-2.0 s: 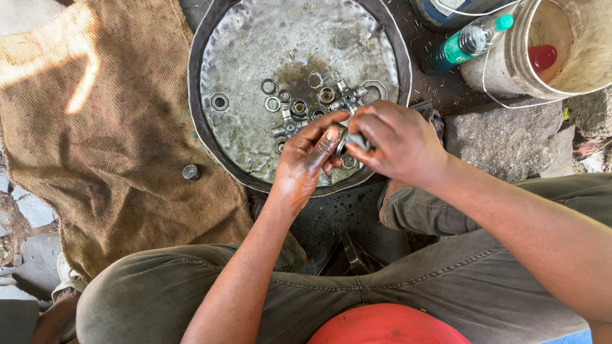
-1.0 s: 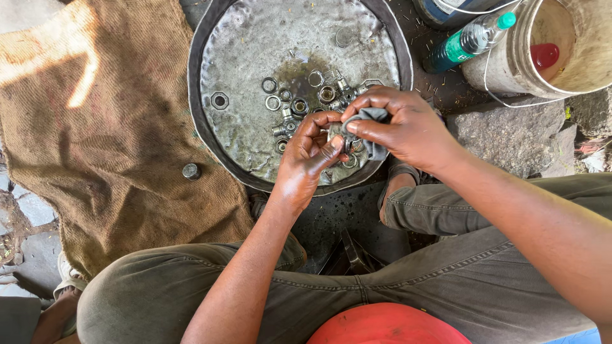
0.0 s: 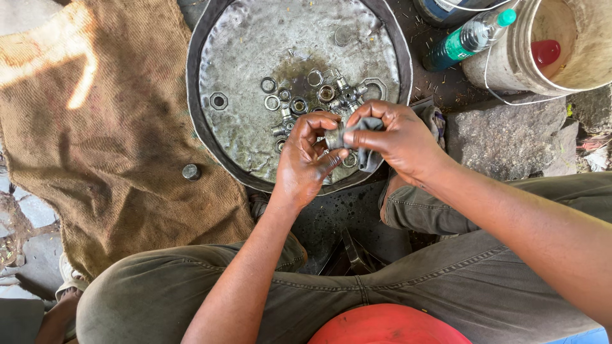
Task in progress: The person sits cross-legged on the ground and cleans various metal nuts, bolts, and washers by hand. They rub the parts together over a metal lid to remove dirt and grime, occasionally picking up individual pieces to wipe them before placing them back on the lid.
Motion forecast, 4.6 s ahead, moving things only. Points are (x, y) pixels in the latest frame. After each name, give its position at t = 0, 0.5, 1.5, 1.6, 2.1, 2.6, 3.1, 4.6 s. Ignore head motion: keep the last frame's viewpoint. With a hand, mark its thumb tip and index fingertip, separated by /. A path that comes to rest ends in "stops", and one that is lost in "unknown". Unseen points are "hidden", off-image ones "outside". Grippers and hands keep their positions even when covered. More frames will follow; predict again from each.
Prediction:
metal bearing cup: (336, 139) (342, 143) (333, 133) (334, 136) (333, 142) (333, 139) (333, 135) (327, 222)
small grey cloth rag: (367, 140) (368, 133) (361, 137) (362, 138) (358, 143) (361, 141) (360, 143) (360, 183)
left hand: (347, 156)/(336, 128) (355, 162)/(339, 127) (346, 153)/(339, 119) (345, 154)/(339, 121) (348, 160)/(339, 126) (327, 133)/(335, 114) (334, 139)/(336, 108) (319, 188)/(340, 190)
right hand: (349, 136)/(349, 127) (350, 127)/(352, 117) (348, 134)/(351, 127) (347, 135)/(352, 127) (344, 141)/(350, 127) (346, 138)/(353, 126) (348, 139)/(354, 129) (362, 174)/(343, 144)

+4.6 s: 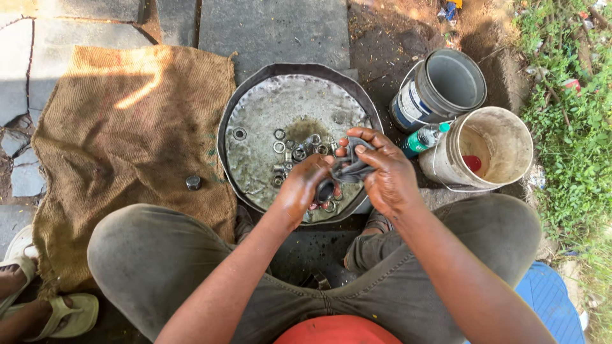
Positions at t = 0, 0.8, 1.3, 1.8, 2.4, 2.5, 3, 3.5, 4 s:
metal bearing cup: (325, 190) (319, 186) (303, 172) (312, 181) (322, 190) (320, 191) (322, 189) stops
small grey cloth rag: (354, 161) (359, 165) (346, 161) (346, 175) (358, 171) (360, 167) (343, 175) (354, 174) (349, 177)
left hand: (328, 161)/(337, 172) (314, 164)/(325, 169) (302, 157)/(309, 157) (327, 176)/(332, 172) (334, 170)/(338, 182) (332, 172)/(336, 182) (329, 181)/(327, 187) (320, 161)/(332, 174) (326, 166)/(335, 182)
right hand: (359, 147)/(350, 133) (351, 167)/(349, 159) (355, 161)/(355, 159) (352, 162)/(344, 156) (351, 163)/(348, 159) (357, 159)/(353, 153) (337, 184)/(331, 165) (345, 172)/(343, 165) (342, 173)/(342, 162)

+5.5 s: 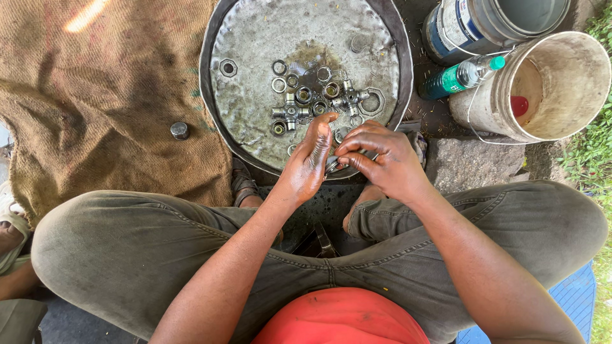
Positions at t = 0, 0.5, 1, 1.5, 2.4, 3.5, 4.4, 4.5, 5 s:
metal bearing cup: (332, 162) (332, 163) (332, 163) (342, 148) (336, 157) (338, 153) (339, 158) stops
left hand: (322, 125)/(335, 116) (322, 129)/(332, 118) (326, 139)/(329, 131) (318, 141)/(335, 120) (330, 131)/(338, 132) (332, 133)/(337, 135) (331, 134)/(333, 137) (331, 134)/(334, 137) (332, 135)/(334, 132)
right hand: (342, 160)/(339, 151) (341, 171)/(337, 158) (342, 164)/(340, 153) (361, 147)/(364, 133) (345, 154)/(347, 144) (348, 149)/(351, 140) (349, 154)/(348, 145) (349, 156)/(348, 150) (347, 153)/(349, 144)

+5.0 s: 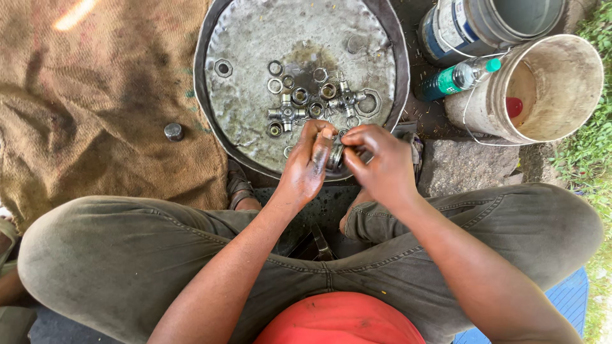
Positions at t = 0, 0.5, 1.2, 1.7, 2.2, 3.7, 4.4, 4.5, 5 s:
right hand: (347, 153)/(349, 144) (346, 155)/(346, 144) (343, 158)/(345, 148) (345, 156)/(347, 145) (348, 163)/(349, 153) (344, 157)/(344, 145) (345, 155)/(346, 145) (345, 158)/(346, 149) (345, 164)/(346, 158)

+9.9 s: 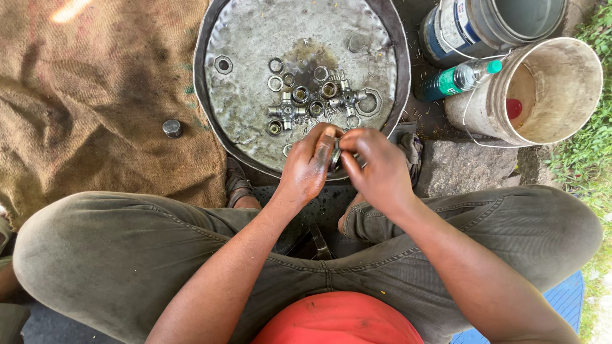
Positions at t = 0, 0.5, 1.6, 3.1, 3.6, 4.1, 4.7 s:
left hand: (331, 131)/(339, 137) (332, 134)/(337, 134) (333, 130)/(340, 130) (333, 135)/(339, 134) (333, 140)/(340, 132) (337, 140)/(343, 129) (314, 124)/(336, 130)

